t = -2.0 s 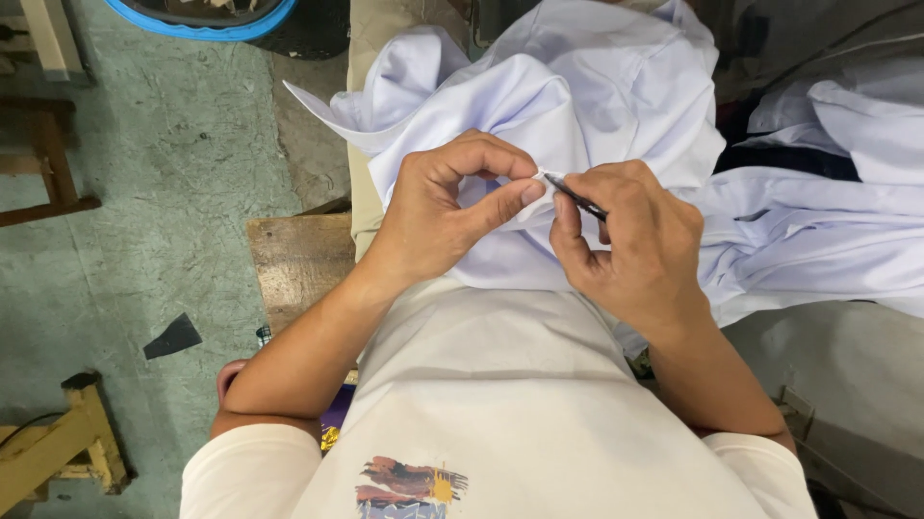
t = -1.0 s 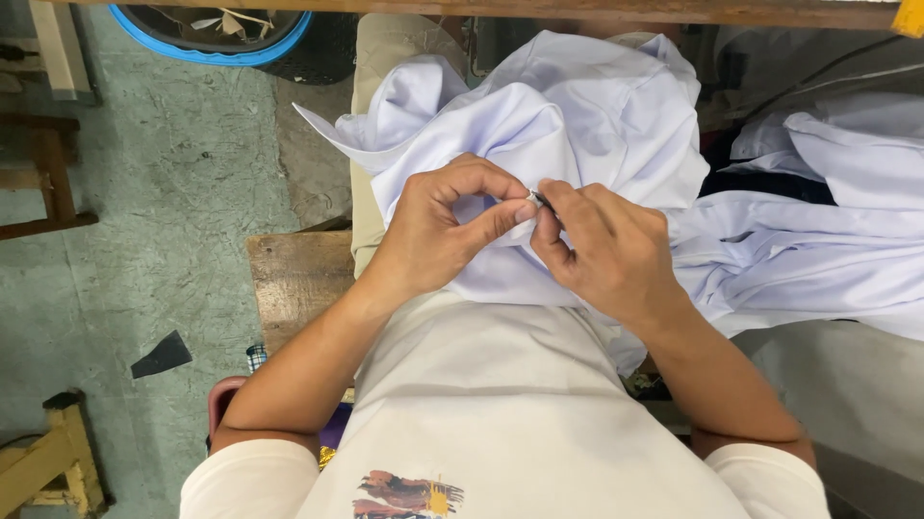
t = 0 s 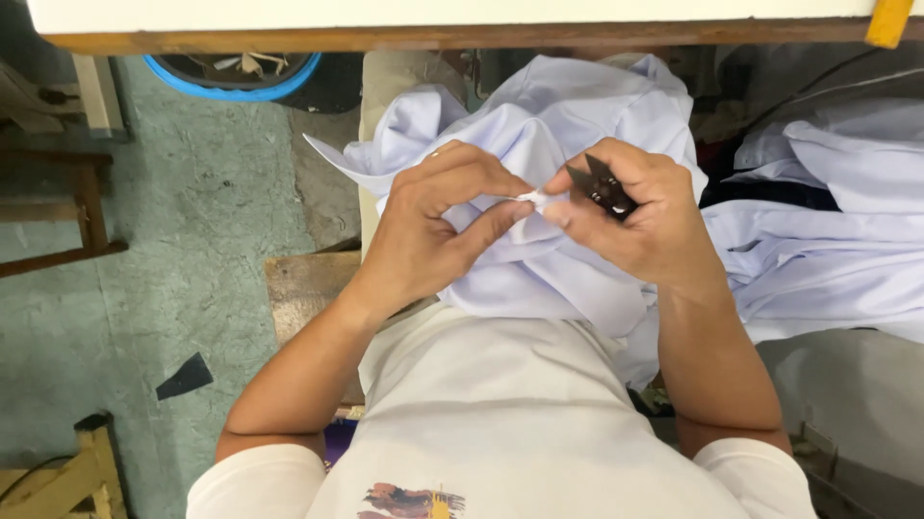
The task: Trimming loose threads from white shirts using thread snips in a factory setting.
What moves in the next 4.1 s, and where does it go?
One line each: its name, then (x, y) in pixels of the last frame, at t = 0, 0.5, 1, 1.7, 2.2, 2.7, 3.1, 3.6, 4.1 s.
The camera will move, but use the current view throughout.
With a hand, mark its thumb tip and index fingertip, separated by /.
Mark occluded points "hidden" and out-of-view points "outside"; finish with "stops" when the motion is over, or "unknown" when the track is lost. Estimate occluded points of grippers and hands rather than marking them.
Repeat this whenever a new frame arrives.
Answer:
black thread snips: (603, 189) (575, 206) (561, 205) (608, 199) (591, 198) (569, 207) (566, 202) (559, 204) (558, 203)

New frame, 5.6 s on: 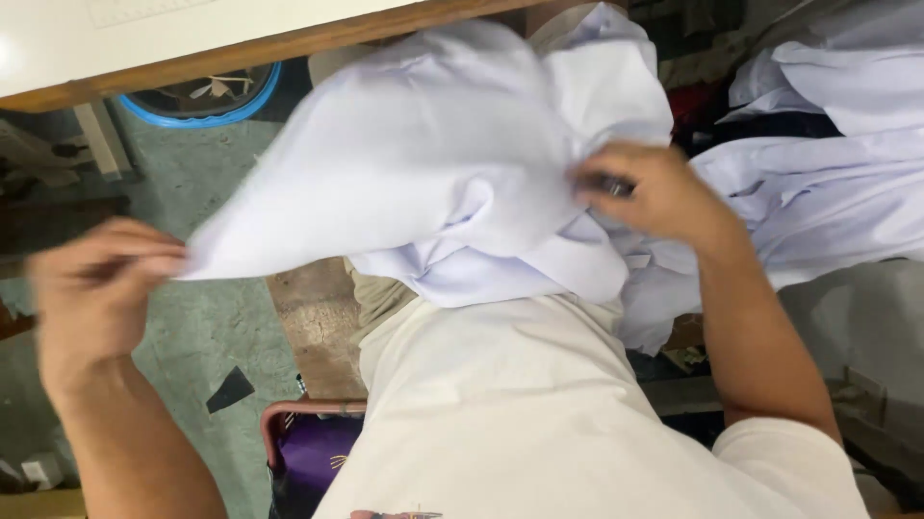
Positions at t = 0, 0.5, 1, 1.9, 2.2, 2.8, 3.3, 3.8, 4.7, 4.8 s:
white shirt with round emblem: (455, 173) (486, 185) (472, 201) (482, 209) (404, 226) (414, 253) (367, 253) (351, 263) (365, 250) (366, 250)
black thread snips: (609, 185) (630, 144) (650, 165) (623, 115) (501, 229) (552, 146) (501, 145) stops
left hand: (231, 264)/(234, 251) (464, 112)/(466, 91) (324, 199)/(328, 208) (544, 144)/(542, 139) (320, 286)/(293, 243) (466, 89)/(472, 101) (385, 97)/(403, 110) (411, 122)/(425, 126) (423, 115)/(437, 120) (425, 116)/(438, 120)
right hand: (577, 201)/(567, 174) (589, 145)/(585, 133) (607, 173)/(595, 160) (583, 131)/(575, 127) (481, 269)/(457, 204) (487, 183)/(512, 148) (450, 166)/(485, 170) (461, 124)/(464, 118) (468, 128)/(478, 126) (467, 128)/(479, 128)

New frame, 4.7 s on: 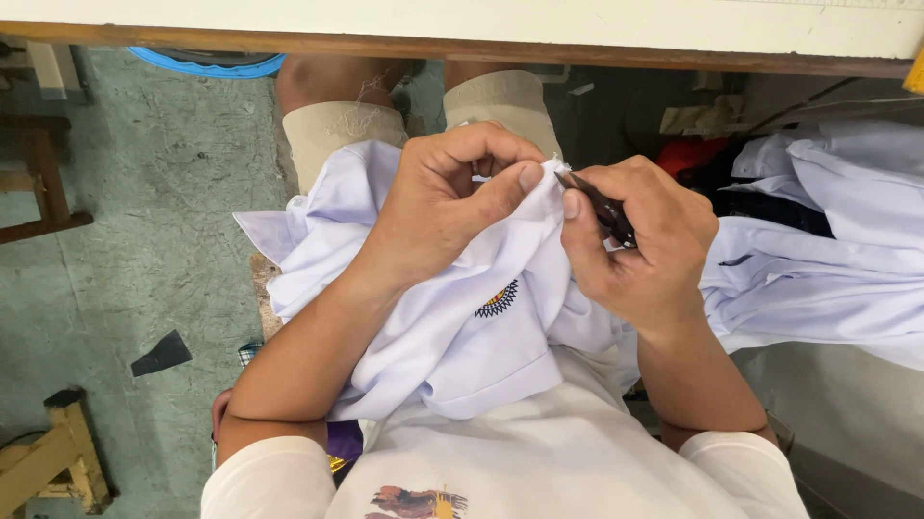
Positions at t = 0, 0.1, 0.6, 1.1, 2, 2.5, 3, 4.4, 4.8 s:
black thread snips: (603, 209) (604, 210) (600, 211) (600, 213) (641, 244) (615, 205) (619, 224) (580, 223) (579, 226)
left hand: (536, 171)/(543, 175) (537, 172)/(544, 175) (539, 172)/(544, 177) (542, 177)/(544, 184) (548, 186)/(549, 192) (526, 218)/(530, 208) (529, 194)/(533, 196) (527, 201)/(537, 197) (528, 203)/(537, 200)
right hand: (571, 190)/(578, 188) (570, 190)/(578, 189) (569, 191)/(576, 190) (570, 193)/(571, 190) (569, 210)/(592, 206) (560, 206)/(580, 176) (585, 209)/(613, 195) (552, 211)/(564, 209) (555, 214)/(565, 213)

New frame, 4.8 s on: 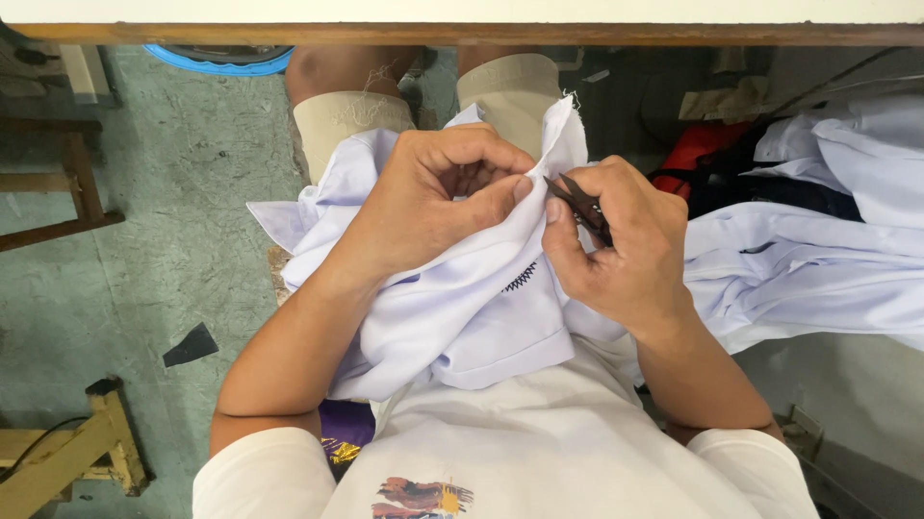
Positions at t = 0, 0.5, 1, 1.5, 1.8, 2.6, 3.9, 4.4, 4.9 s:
white shirt with round emblem: (448, 274) (456, 278) (472, 270) (476, 271) (475, 275) (485, 280) (518, 295) (521, 302) (506, 308)
black thread snips: (583, 208) (592, 209) (603, 206) (603, 207) (601, 213) (638, 179) (773, 216) (699, 237) (711, 250)
left hand: (530, 185)/(539, 182) (537, 187)/(544, 188) (551, 180)/(560, 179) (551, 182)/(560, 185) (551, 188)/(559, 190) (584, 199)/(563, 196) (623, 205)/(617, 215) (650, 225)/(652, 228) (628, 207)/(614, 229)
right hand: (559, 197)/(569, 195) (567, 198)/(575, 197) (577, 194)/(589, 189) (576, 197)/(589, 192) (573, 199)/(585, 199) (588, 183)/(602, 187) (725, 212)/(719, 208) (644, 214)/(671, 217) (658, 229)/(671, 230)

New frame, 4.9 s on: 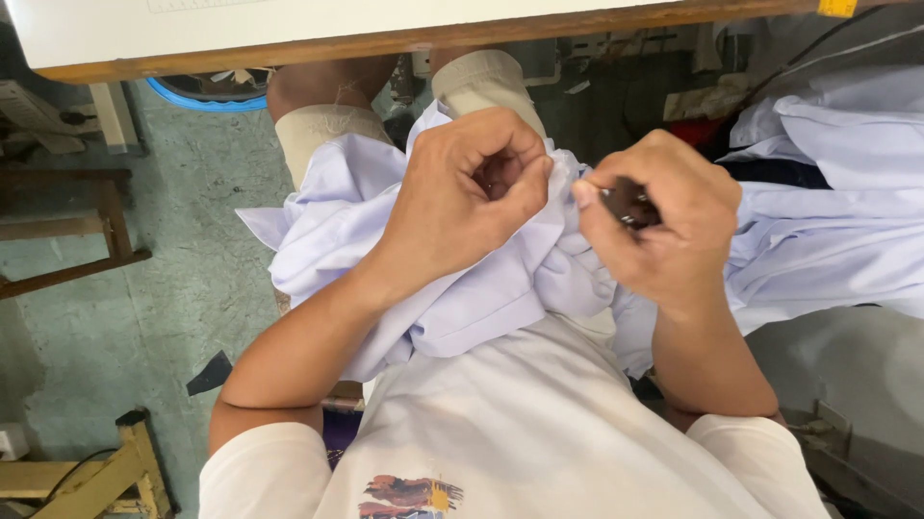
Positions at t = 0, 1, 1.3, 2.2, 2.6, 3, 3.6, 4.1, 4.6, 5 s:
white shirt with round emblem: (440, 267) (444, 254) (447, 259) (445, 231) (436, 237) (431, 247) (439, 251) (436, 254) stops
black thread snips: (630, 203) (707, 100) (615, 160) (673, 118) (567, 179) (567, 184) (568, 190) (569, 193) (566, 195) (561, 198)
left hand: (541, 167)/(527, 186) (535, 155)/(524, 173) (529, 187)/(528, 181) (505, 158)/(507, 154) (492, 170)/(509, 155) (499, 186)/(511, 161) (504, 189)/(518, 163) (506, 191)/(519, 162) (505, 186)/(519, 163) (506, 188)/(519, 172)
right hand: (580, 189)/(591, 189) (667, 85)/(681, 106) (567, 161)/(580, 155) (628, 106)/(617, 89) (532, 164)/(535, 160) (538, 166)/(542, 169) (540, 172)/(544, 177) (539, 173)/(543, 180) (536, 175)/(539, 183) (530, 181)/(537, 186)

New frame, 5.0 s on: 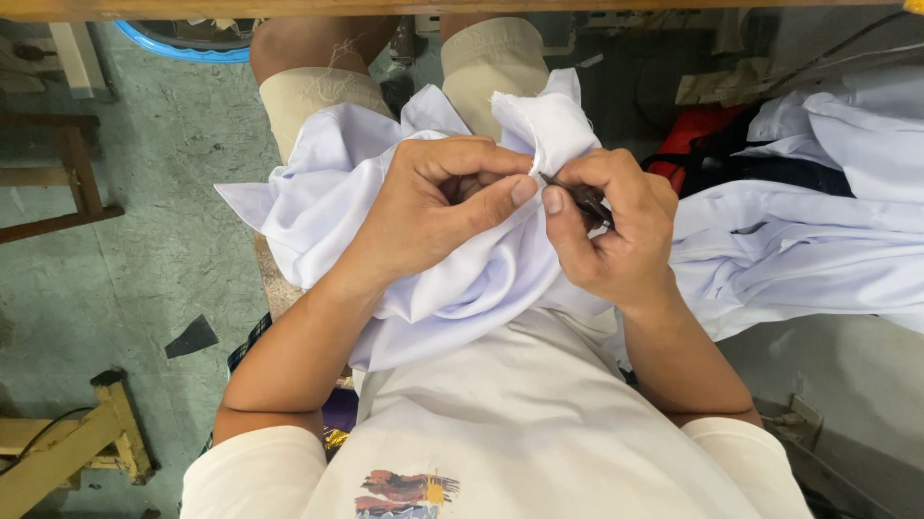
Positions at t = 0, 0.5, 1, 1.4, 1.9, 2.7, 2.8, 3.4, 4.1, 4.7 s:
white shirt with round emblem: (440, 259) (441, 257) (448, 250) (438, 254) (435, 255) (432, 255) (432, 255) (456, 231) (466, 237) (439, 243)
black thread snips: (586, 202) (630, 225) (720, 132) (551, 235) (574, 217) (563, 217) (560, 216) (630, 152) (622, 132) (666, 141)
left hand: (527, 188)/(543, 170) (524, 178)/(536, 171) (508, 193)/(510, 187) (510, 184)/(505, 194) (504, 189)/(509, 182) (508, 196)/(508, 189) (508, 200)/(510, 192) (502, 162)/(503, 155) (535, 163)/(538, 151) (567, 151)/(572, 136)
right hand: (553, 180)/(559, 186) (555, 223)/(582, 193) (665, 108)/(695, 114) (495, 228)/(528, 223) (539, 204)/(549, 192) (529, 208)/(543, 195) (527, 206)/(542, 198) (586, 132)/(576, 129) (551, 143)/(557, 124) (614, 154)/(619, 170)

